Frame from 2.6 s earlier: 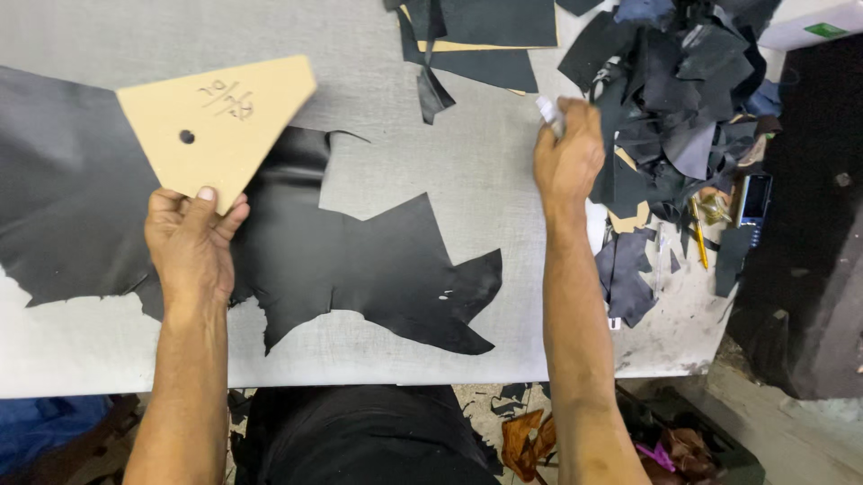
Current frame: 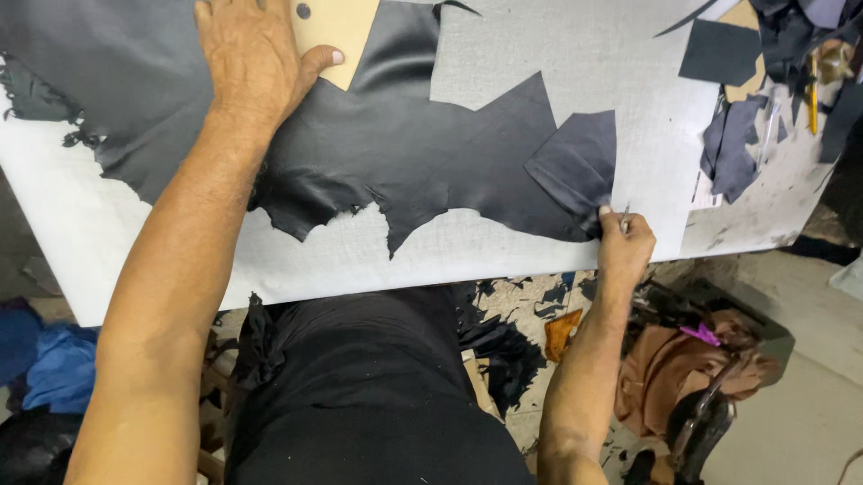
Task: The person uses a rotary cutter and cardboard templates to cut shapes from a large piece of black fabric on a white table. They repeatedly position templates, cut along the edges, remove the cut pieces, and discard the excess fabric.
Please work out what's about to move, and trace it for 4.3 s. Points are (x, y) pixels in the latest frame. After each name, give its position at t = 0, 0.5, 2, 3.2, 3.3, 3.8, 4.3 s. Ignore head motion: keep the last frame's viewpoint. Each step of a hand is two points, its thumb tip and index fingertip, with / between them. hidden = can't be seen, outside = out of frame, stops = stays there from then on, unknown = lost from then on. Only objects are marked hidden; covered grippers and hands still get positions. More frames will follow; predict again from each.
five-sided cardboard template: hidden (264, 15) (589, 170) (360, 82) (385, 55) (271, 92) (151, 30)
metal cutting knife: (626, 224) (683, 228) (582, 271) (440, 163) (450, 152) (295, 165) (223, 121)
large black leather sheet: (337, 141) (330, 138) (260, 95) outside stops
five-sided black leather piece: (577, 162) (626, 173) (617, 157) (617, 157) (617, 157) (617, 157) hidden
ragged black leather strip: hidden hidden hidden hidden (2, 9) (66, 36) (66, 36)
right hand: (608, 208)/(611, 220) (669, 213)/(673, 226) (595, 246)/(600, 238) (410, 164)/(410, 160) (417, 142)/(418, 139) (297, 170)/(269, 146) (237, 122)/(215, 72)

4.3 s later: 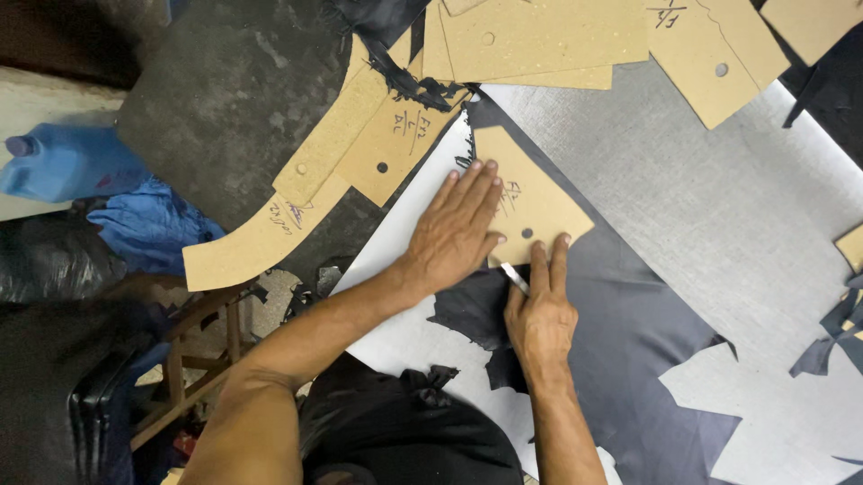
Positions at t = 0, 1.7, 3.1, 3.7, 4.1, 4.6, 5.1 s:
five-sided cardboard template: (529, 202) (547, 311) (543, 306) (553, 312) (553, 312) (545, 312) (533, 306)
metal cutting knife: (515, 278) hidden (553, 369) (690, 408) (633, 346) (565, 252) (544, 260)
large black leather sheet: (614, 330) (646, 456) (620, 430) stops
left hand: (504, 245)/(497, 185) (493, 382)/(474, 369) (518, 328)/(518, 276) (533, 354)/(538, 303) (537, 347)/(530, 285) (543, 350)/(537, 286) (543, 356)/(539, 286)
right hand: (522, 285)/(541, 251) outside (550, 354)/(577, 339) (675, 417)/(701, 393) (635, 358)/(643, 340) (542, 262)/(527, 246) (563, 280)/(551, 259)

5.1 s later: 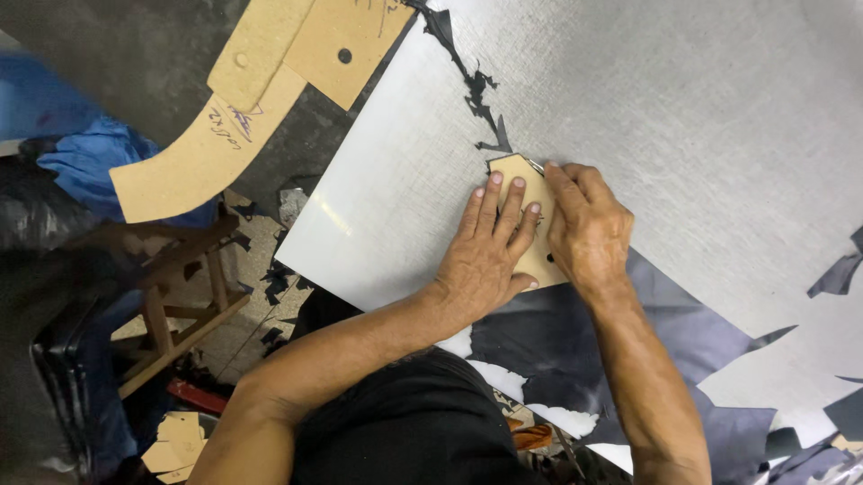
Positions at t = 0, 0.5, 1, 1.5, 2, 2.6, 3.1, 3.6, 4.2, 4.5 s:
five-sided cardboard template: (529, 226) (548, 228) (543, 220) (552, 229) (546, 236) (542, 244) (541, 240) (651, 102) (693, 72) (693, 72)
metal cutting knife: (542, 171) (639, 286) (580, 278) (569, 299) (453, 327) (498, 301) (494, 336) (490, 371) (714, 483) (766, 444)
large black leather sheet: (580, 344) (580, 344) (580, 344) (580, 344) (580, 344) (580, 344) (580, 344) (636, 379) (564, 328) (590, 352)
five-sided black leather piece: (782, 443) (782, 443) (782, 443) (782, 443) hidden hidden hidden hidden (783, 470) (792, 467)
five-sided black leather piece: hidden hidden hidden hidden hidden hidden hidden (542, 229) (531, 209) (831, 348)
left hand: (539, 282)/(535, 204) (530, 276)/(529, 202) (502, 263)/(583, 236) (486, 253)/(589, 243) (506, 239)/(595, 245) (547, 219)/(553, 223) (530, 198)/(559, 235) (561, 116)/(604, 96) (515, 150)/(512, 137) (778, 296)/(861, 266)
right hand: (564, 194)/(551, 169) (635, 296)/(646, 281) (571, 287)/(588, 274) (557, 309)/(571, 302) (442, 332)/(452, 325) (488, 222)/(498, 201) (507, 310)/(517, 280) (488, 357)/(507, 347) (714, 469)/(726, 469) (744, 439)/(779, 440)

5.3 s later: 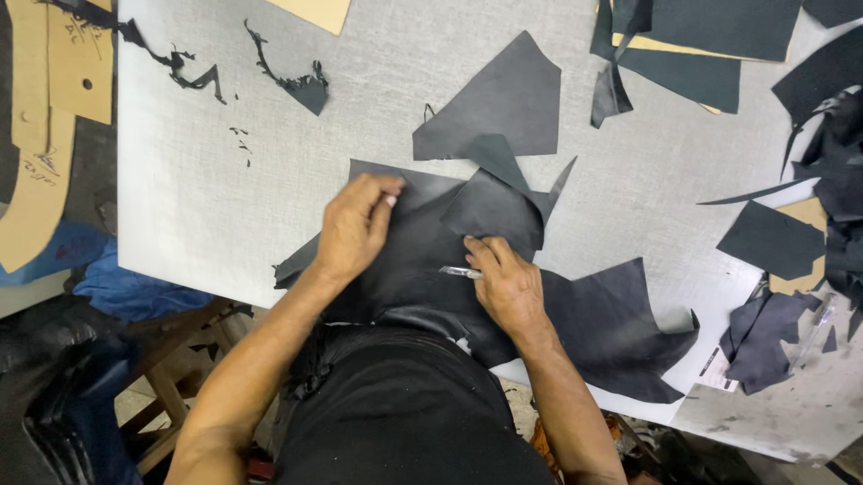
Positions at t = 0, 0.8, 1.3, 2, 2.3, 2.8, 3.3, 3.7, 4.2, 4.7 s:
metal cutting knife: (461, 272) (632, 226) (556, 74) outside (759, 292) (683, 317) (679, 325) (651, 340) (583, 308) (535, 178)
large black leather sheet: (445, 276) (478, 277) (478, 277) (478, 277) (478, 277) (478, 272) (420, 225) (422, 212) (417, 221) (413, 230)
five-sided black leather piece: (496, 195) (540, 202) (506, 103) hidden hidden hidden hidden hidden hidden hidden
left hand: (388, 198)/(398, 183) (478, 204)/(479, 197) (442, 132)/(434, 107) outside (348, 129)/(340, 116) (385, 201)/(365, 202) (367, 216)/(338, 157) (499, 295)/(508, 226) (459, 269)/(482, 208) (335, 91)/(320, 12)
right hand: (474, 259)/(469, 240) (589, 209)/(589, 203) (536, 103)/(557, 95) outside (732, 267)/(742, 261) (658, 310)/(672, 315) (645, 315)/(681, 316) (629, 335)/(635, 349) (571, 295)/(577, 302) (537, 168)/(547, 173)

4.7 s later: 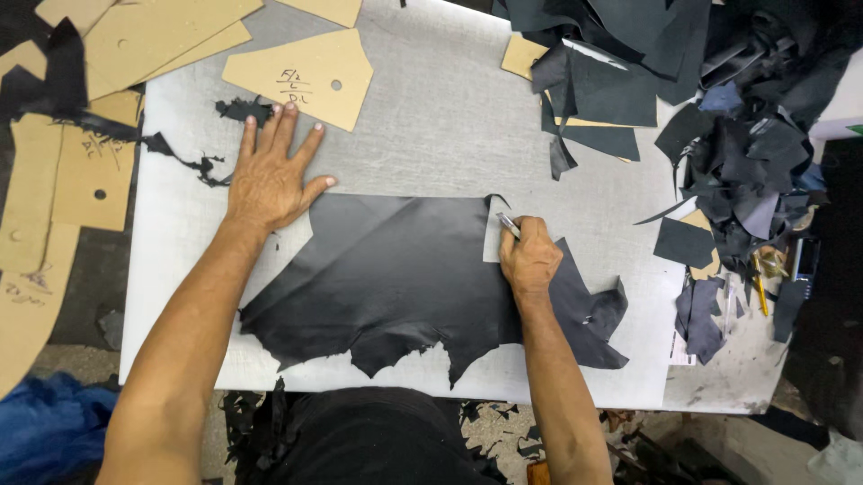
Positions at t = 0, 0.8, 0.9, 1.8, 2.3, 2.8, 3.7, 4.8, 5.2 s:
metal cutting knife: (510, 226) (652, 145) (655, 148) (609, 336) (522, 367) (472, 312) (457, 281) (449, 333) (425, 362)
tapered cardboard template: (591, 123) (591, 123) (591, 123) (572, 282) (520, 308) (414, 269) (425, 220) (409, 230) (409, 230)
oblong cardboard template with slanted end: (97, 168) (97, 168) (97, 168) (97, 168) (97, 168) (97, 168) (97, 168) (97, 168) (88, 145)
thin pointed leather scrap: hidden hidden hidden (603, 235) (549, 263) (632, 179) stops
left hand: (342, 178)/(322, 118) (338, 191)/(319, 141) (338, 191)/(318, 140) (383, 311)/(390, 261) (339, 278)/(325, 228) (404, 327)/(401, 284) (431, 297)/(409, 242) (228, 243)/(199, 216) (147, 192)/(68, 155)
right hand: (510, 218)/(518, 221) (617, 143)/(632, 137) (618, 146)/(629, 145) (587, 324)/(604, 316) (512, 336)/(515, 339) (459, 302)/(465, 283) (466, 280)/(464, 254) (446, 328)/(437, 312) (422, 356)/(415, 341)

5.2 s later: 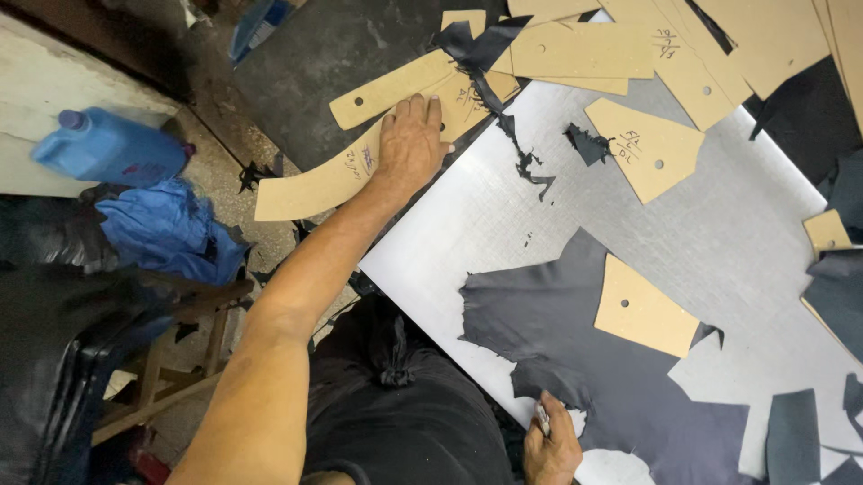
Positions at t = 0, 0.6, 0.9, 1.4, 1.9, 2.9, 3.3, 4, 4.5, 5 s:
metal cutting knife: (542, 418) (486, 384) (465, 352) (624, 463) (538, 340) (622, 374) (600, 367) (588, 372) (586, 374) (692, 371)
tapered cardboard template: (643, 309) (643, 309) (643, 309) (643, 309) (643, 309) (646, 319) (646, 317) (640, 317) (638, 318) (658, 320)
oblong cardboard template with slanted end: (465, 101) (404, 247) (453, 296) (664, 432) (548, 295) (556, 296) (537, 294) (526, 293) (521, 294) (536, 293)
left hand: (452, 149)/(435, 95) (379, 276)/(384, 272) (411, 316)/(419, 308) (438, 271)/(444, 264) (465, 302)/(484, 296) (508, 322)/(522, 311) (579, 318)/(591, 284) (578, 321)/(589, 284) (577, 323)/(584, 286) (641, 375)/(667, 339)
right hand: (540, 410)/(546, 394) (477, 378)/(479, 361) (453, 351)/(453, 341) (603, 428)/(603, 428) (512, 330)/(510, 328) (618, 372)/(637, 353) (606, 367)/(622, 344) (594, 370)/(610, 348) (590, 370)/(607, 348) (690, 389)/(703, 371)

